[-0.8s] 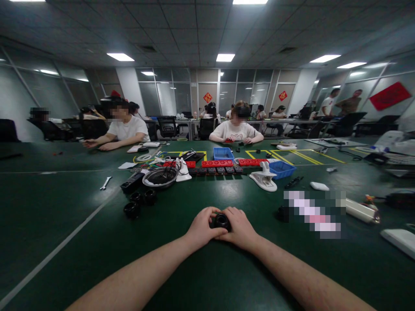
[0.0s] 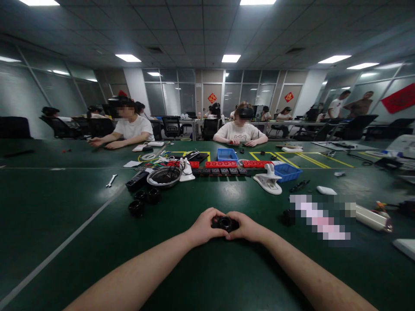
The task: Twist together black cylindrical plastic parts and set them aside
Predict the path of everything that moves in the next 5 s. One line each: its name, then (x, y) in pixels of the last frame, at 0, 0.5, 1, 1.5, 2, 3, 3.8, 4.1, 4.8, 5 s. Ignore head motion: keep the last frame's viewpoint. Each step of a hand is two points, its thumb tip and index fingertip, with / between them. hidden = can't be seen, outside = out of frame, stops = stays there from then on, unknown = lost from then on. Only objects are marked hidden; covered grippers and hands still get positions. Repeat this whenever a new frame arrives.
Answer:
right hand: (227, 240)/(226, 226) (221, 237)/(221, 215) (230, 240)/(225, 229) (223, 235)/(229, 225) (233, 240)/(226, 231) (220, 238)/(228, 224) (231, 240)/(227, 228) (223, 234)/(230, 227) (232, 240)/(224, 228) (230, 240)/(226, 228)

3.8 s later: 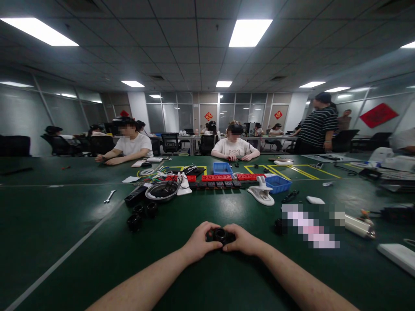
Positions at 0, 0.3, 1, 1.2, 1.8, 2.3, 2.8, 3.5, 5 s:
right hand: (225, 251)/(222, 239) (218, 246)/(225, 238) (226, 250)/(218, 239) (224, 250)/(220, 239) (222, 251)/(219, 236) (224, 249)/(219, 238) (215, 248)/(221, 235) (224, 250)/(219, 241) (224, 250)/(221, 239)

